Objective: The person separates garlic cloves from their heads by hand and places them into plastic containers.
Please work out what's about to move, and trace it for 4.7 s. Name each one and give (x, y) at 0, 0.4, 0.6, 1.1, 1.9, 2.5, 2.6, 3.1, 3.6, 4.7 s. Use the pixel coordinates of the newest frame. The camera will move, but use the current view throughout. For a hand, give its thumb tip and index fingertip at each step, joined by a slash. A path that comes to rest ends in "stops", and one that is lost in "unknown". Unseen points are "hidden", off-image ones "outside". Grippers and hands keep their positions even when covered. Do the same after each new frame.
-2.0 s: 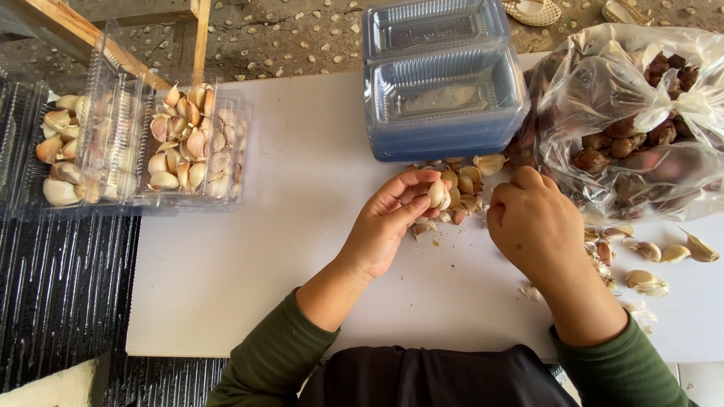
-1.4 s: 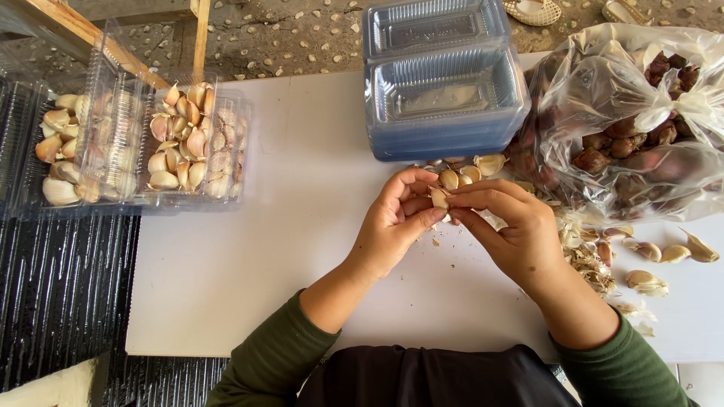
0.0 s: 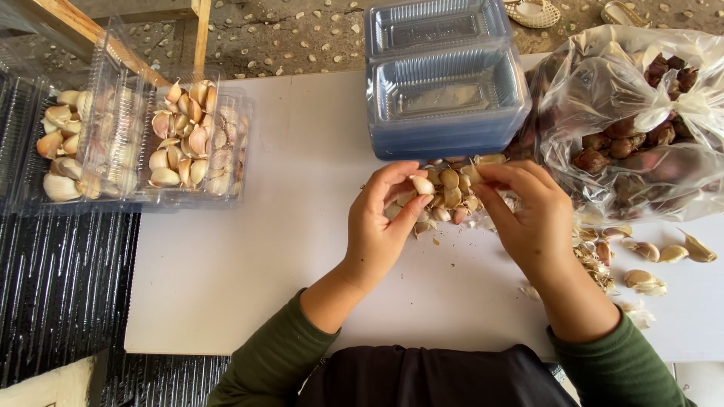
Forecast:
white garlic clove: (421, 184) (439, 186) hidden hidden hidden hidden hidden hidden hidden hidden
left hand: (427, 197)/(415, 169) (434, 200)/(439, 192) (442, 199)/(448, 199) (426, 192)/(429, 187) (384, 167)/(384, 152) (417, 125)/(417, 117) (416, 123)/(417, 116) (419, 124)/(418, 118) (420, 124)/(417, 118) (432, 113)/(427, 113)
right hand: (474, 184)/(480, 169) (469, 181)/(472, 172) (466, 184)/(467, 173) (484, 179)/(479, 174) (485, 170)/(485, 150) (478, 118)/(478, 107) (480, 115)/(476, 108) (477, 114)/(474, 108) (465, 118)/(466, 114) (469, 105)/(473, 109)

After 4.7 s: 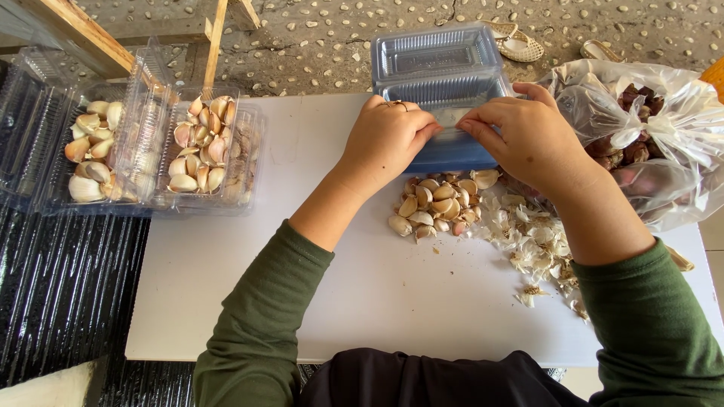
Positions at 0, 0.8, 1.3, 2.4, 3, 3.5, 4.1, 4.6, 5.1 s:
clear plastic clamshell container: (439, 77) (437, 75) (440, 75) (433, 122) (380, 225) (349, 237) (365, 228) (366, 227) (361, 224)
large cream garlic clove: (399, 225) (399, 225) (399, 225) (399, 225) (399, 225) (399, 225) (414, 219) (427, 215) (414, 213)
left hand: (434, 128)/(430, 128) (422, 115)/(418, 119) (433, 146)/(423, 135) (346, 132)/(359, 108) (319, 236)/(324, 225) (295, 226)/(294, 211) (312, 216)/(313, 204) (324, 217)/(316, 210) (320, 220)/(310, 214)
right hand: (467, 121)/(470, 125) (479, 116)/(481, 108) (503, 87)/(498, 84) (500, 185)/(493, 179) (441, 238)/(445, 183) (423, 216)/(421, 204) (407, 229)/(424, 215) (424, 221)/(426, 205) (412, 221)/(411, 208)

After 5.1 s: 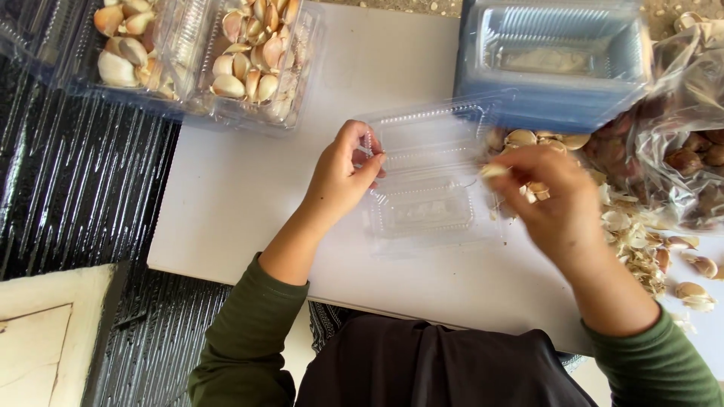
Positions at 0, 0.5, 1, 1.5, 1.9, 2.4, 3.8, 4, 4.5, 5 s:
clear plastic clamshell container: (427, 172) (432, 174) (435, 171) (440, 175) (443, 177) (439, 173) (437, 170) (438, 170) (436, 171) (430, 170)
large cream garlic clove: (493, 171) (395, 207) (398, 201) stops
tan garlic clove: hidden hidden hidden (519, 149) (519, 150) (437, 196) (423, 195) stops
golden garlic clove: hidden hidden hidden hidden hidden hidden (490, 182) (421, 215) (413, 206) (413, 206)
left hand: (379, 159)/(371, 150) (397, 181)/(384, 152) (395, 184)/(389, 150) (396, 183)/(391, 149) (395, 184)/(390, 152) (395, 185)/(392, 148) (398, 182)/(392, 146) (398, 183)/(392, 147) (393, 182)/(389, 144) (379, 171)/(382, 142)
right hand: (493, 178)/(497, 164) (406, 206)/(405, 205) (487, 162)/(477, 158) (520, 163)/(526, 143) (514, 163)/(536, 140) (448, 200)/(446, 190) (487, 190)/(486, 181) (424, 215)/(424, 209) (476, 184)/(480, 167) (497, 168)/(509, 142)

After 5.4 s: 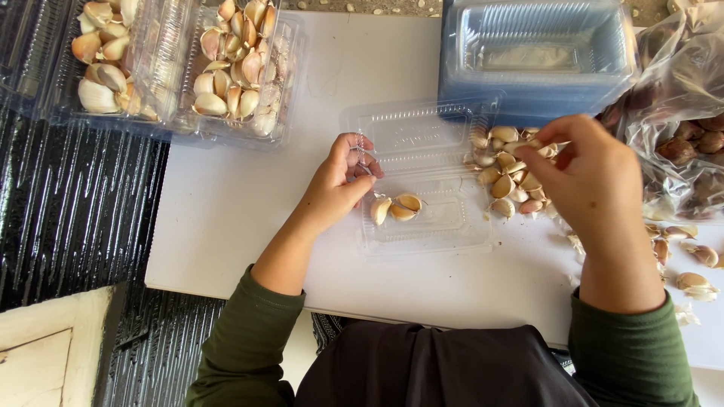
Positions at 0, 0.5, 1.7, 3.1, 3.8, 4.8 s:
yellowish garlic clove: (515, 147) (437, 205) (450, 209) stops
oval tan garlic clove: hidden hidden (533, 154) (460, 192) stops
slender yellow garlic clove: hidden hidden hidden (536, 176) (471, 229) (468, 224)
right hand: (520, 149)/(541, 144) (455, 217)/(459, 201) (530, 160)/(542, 161) (533, 192)/(530, 168) (484, 224)/(465, 229) (549, 180)/(561, 164)

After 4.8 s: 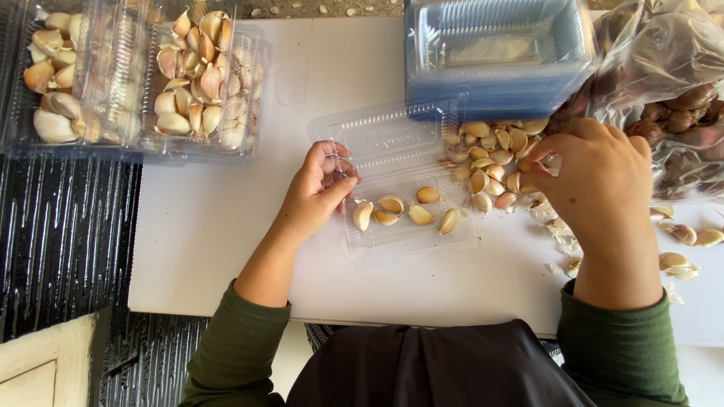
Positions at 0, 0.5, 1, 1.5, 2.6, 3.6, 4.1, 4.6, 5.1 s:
plump yellow garlic clove: (527, 165) (542, 148) (424, 219) hidden (439, 202) stops
small pinkish garlic clove: hidden hidden hidden hidden (512, 182) (404, 197) stops
thin garlic clove: hidden hidden hidden hidden hidden hidden (505, 134) (496, 143) (413, 231)
right hand: (522, 174)/(533, 157) (537, 158)/(559, 139) (411, 242)/(417, 219) (421, 226)/(424, 215) (510, 182)/(516, 168) (418, 199)/(418, 199) (497, 137)/(516, 133) (511, 133)/(515, 143) (428, 212)/(422, 205)

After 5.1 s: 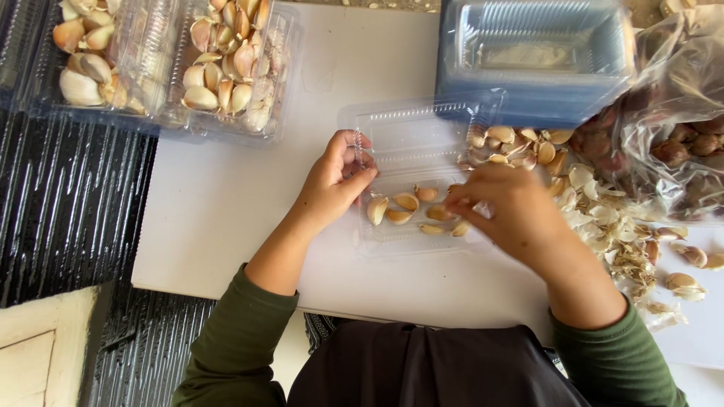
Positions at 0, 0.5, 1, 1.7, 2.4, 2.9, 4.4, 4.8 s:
pinkish garlic clove: hidden (523, 160) (457, 202) (383, 233) stops
narrow tan garlic clove: hidden hidden hidden hidden (496, 170) (442, 206) (410, 233) (407, 233)
right hand: (448, 210)/(444, 202) (524, 173)/(522, 149) (459, 212)/(453, 192) (473, 170)/(462, 162) (494, 180)/(512, 176) (442, 212)/(455, 205) (457, 187)/(457, 182) (417, 228)/(412, 228)

